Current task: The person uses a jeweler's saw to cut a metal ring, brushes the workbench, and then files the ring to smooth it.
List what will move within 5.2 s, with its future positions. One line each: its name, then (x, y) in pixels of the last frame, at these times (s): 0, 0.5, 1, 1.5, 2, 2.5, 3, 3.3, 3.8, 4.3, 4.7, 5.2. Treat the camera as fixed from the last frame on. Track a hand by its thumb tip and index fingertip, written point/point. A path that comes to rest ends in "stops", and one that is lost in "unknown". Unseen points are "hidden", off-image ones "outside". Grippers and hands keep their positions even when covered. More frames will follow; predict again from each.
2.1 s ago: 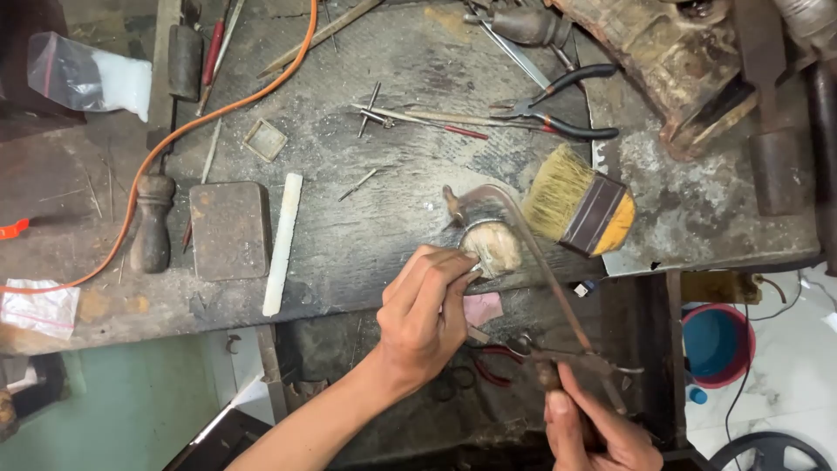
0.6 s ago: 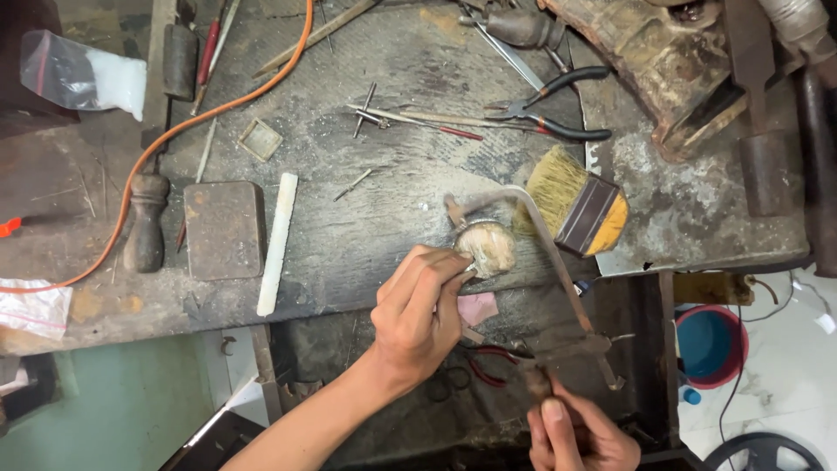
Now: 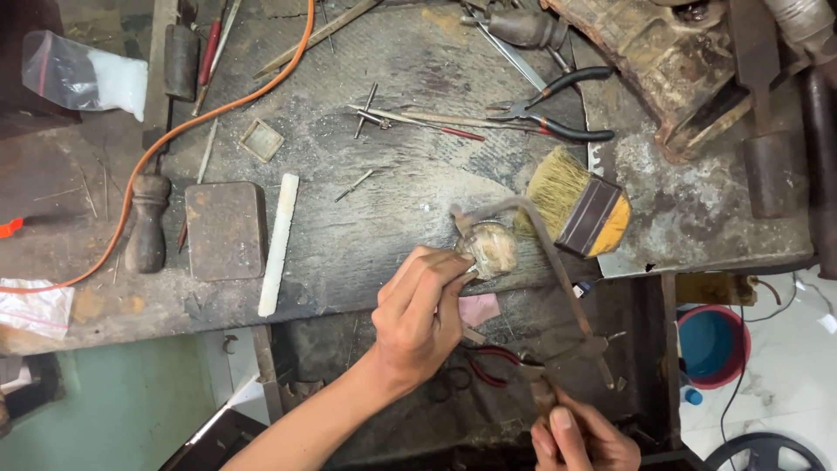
jeweler's saw with wooden handle: (549, 330) (549, 325) (546, 323) (613, 242) (603, 213) (603, 227) (628, 117) (610, 112) stops
silver ring: (469, 266) (472, 266) (470, 267) (465, 263) (434, 295) (410, 337) (407, 344) (406, 351) (423, 365) (433, 364) (424, 359) (402, 367)
wide brush with yellow handle: (579, 207) (579, 207) (579, 207) (579, 207) (579, 207) (579, 207) (579, 207) (579, 207) (589, 234) (497, 372) (531, 351) (504, 316)
left hand: (456, 265)/(463, 267) (458, 263)/(464, 267) (459, 263)/(464, 266) (463, 271)/(457, 260) (434, 307)/(430, 288) (410, 350)/(407, 330) (408, 356)/(405, 337) (414, 360)/(408, 360) (435, 365)/(420, 366) (440, 364)/(424, 364) (432, 379)/(417, 366) (415, 380)/(410, 384)
right hand: (556, 411)/(548, 388) (557, 408)/(543, 381) (560, 408)/(547, 376) (655, 301)/(690, 286) (658, 310)/(690, 296) (666, 282)/(715, 269) (705, 140)/(697, 116) (651, 118)/(715, 86) (574, 249)/(637, 239) (527, 381)/(527, 374) (561, 363)/(577, 349) (521, 352)/(536, 313)

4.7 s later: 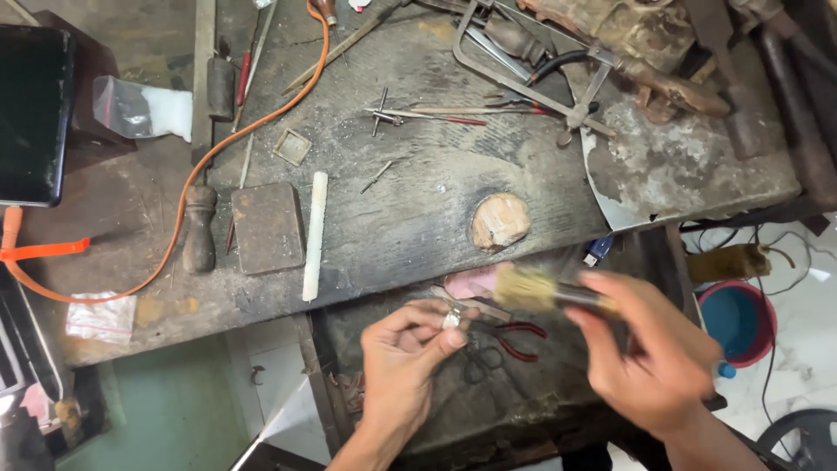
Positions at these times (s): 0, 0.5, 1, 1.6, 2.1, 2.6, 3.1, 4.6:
silver ring: (452, 319) (434, 319) (404, 188) (377, 302) (388, 345) (393, 345) (394, 344) (393, 352)
wide brush with yellow handle: (549, 293) (519, 259) (471, 121) (403, 186) (446, 266) (460, 272) (490, 208) (568, 231)
left hand: (462, 335)/(447, 328) (448, 327)/(443, 335) (392, 192)/(400, 190) (383, 310)/(376, 314) (383, 346)/(392, 334) (394, 348)/(397, 341) (394, 344)/(399, 329) (407, 359)/(398, 343)
right hand: (578, 299)/(590, 282) (540, 290)/(547, 251) (474, 150)/(461, 103) (473, 223)/(401, 172) (498, 282)/(446, 292) (527, 295)/(452, 282) (545, 226)/(495, 220) (613, 265)/(577, 243)

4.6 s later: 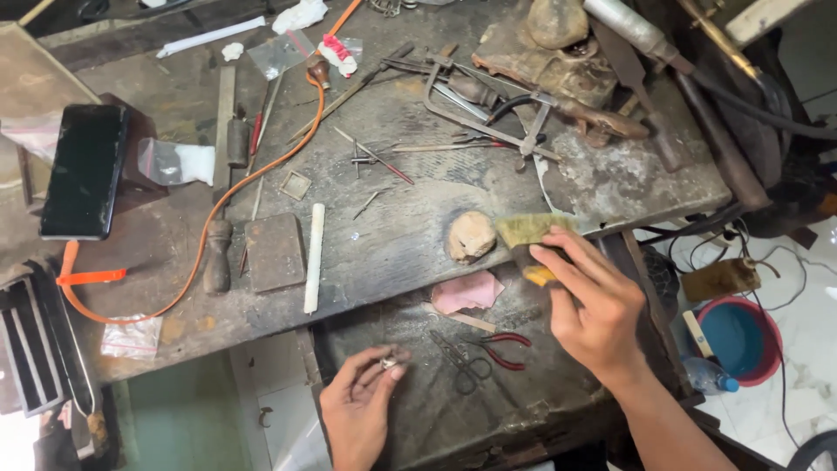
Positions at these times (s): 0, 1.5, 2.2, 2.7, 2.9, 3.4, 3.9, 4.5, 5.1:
silver ring: (388, 362) (348, 313) (468, 196) (463, 208) (464, 210) (464, 215) (464, 212) (461, 210) (461, 220)
wide brush with yellow handle: (536, 245) (573, 190) stops
left hand: (401, 368)/(393, 354) (357, 324)/(332, 322) (461, 202)/(456, 202) (456, 212)/(453, 213) (457, 212)/(457, 215) (454, 216)/(456, 219) (456, 215)/(456, 219) (461, 218)/(458, 217) (458, 228)/(450, 243)
right hand: (570, 267)/(536, 250) (355, 232)/(359, 235) (481, 207)/(482, 203) (476, 222)/(477, 215) (474, 222)/(475, 217) (474, 229)/(477, 221) (474, 224)/(477, 211) (471, 220)/(475, 211) (470, 229)/(477, 233)

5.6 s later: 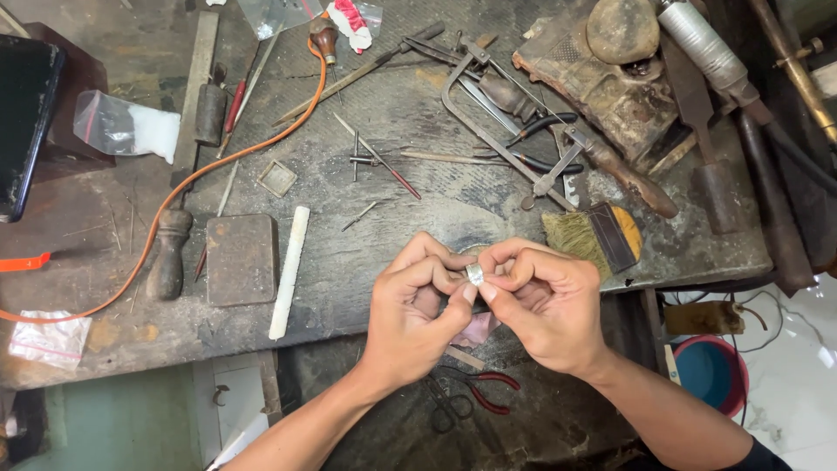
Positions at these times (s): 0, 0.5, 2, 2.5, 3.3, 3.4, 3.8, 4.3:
silver ring: (475, 273) (475, 276) (474, 276) (479, 276) (487, 286) (487, 285) (484, 261) (484, 261)
left hand: (470, 288)/(452, 304) (470, 290)/(455, 306) (471, 290)/(459, 302) (473, 287)/(465, 295) (467, 275)/(458, 266) (467, 274)/(457, 269) (442, 260)/(462, 234) (440, 260)/(459, 222)
right hand: (481, 285)/(501, 303) (481, 290)/(507, 307) (481, 286)/(506, 306) (492, 286)/(504, 286) (484, 308)/(518, 228) (482, 308)/(514, 228) (477, 276)/(502, 217) (473, 280)/(505, 213)

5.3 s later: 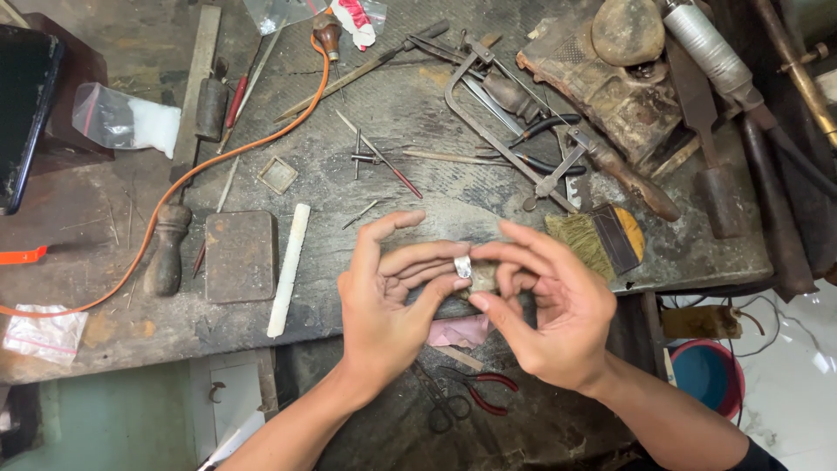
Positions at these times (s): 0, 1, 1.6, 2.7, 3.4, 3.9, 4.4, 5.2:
silver ring: (463, 267) (459, 259) (464, 267) (464, 326) (454, 352) (477, 341) (481, 346) (498, 312)
left hand: (462, 275)/(423, 221) (459, 270)/(420, 219) (467, 281)/(434, 229) (460, 336)/(469, 257) (452, 350)/(468, 276) (460, 342)/(472, 241) (470, 348)/(481, 258) (424, 250)/(408, 207)
right hand: (474, 297)/(507, 224) (477, 304)/(493, 210) (486, 307)/(503, 209) (403, 461)/(371, 424) (389, 444)/(350, 429) (402, 408)/(355, 395) (392, 396)/(354, 379) (409, 353)/(371, 329)

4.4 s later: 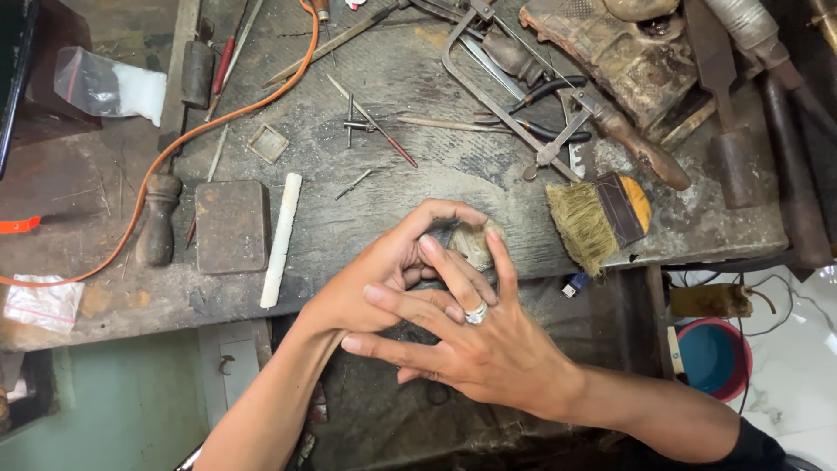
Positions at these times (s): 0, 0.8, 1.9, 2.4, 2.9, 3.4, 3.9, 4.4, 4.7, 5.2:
silver ring: (476, 314) (496, 282) (501, 271) (503, 269) (499, 272) (508, 267) (499, 301) (492, 302) (487, 304) (488, 309)
left hand: (465, 315)/(478, 224) (418, 216)/(401, 170) (498, 283)/(497, 276) (498, 271)/(491, 265) (481, 253)/(480, 245) (475, 252)/(477, 244) (458, 288)/(462, 243) (487, 313)/(487, 272) stops
right hand: (389, 365)/(348, 346) (405, 324)/(365, 298) (428, 295)/(423, 231) (431, 297)/(429, 235) (453, 290)/(435, 237) (449, 280)/(452, 250) (416, 330)/(423, 320) (445, 328)/(416, 316) stops

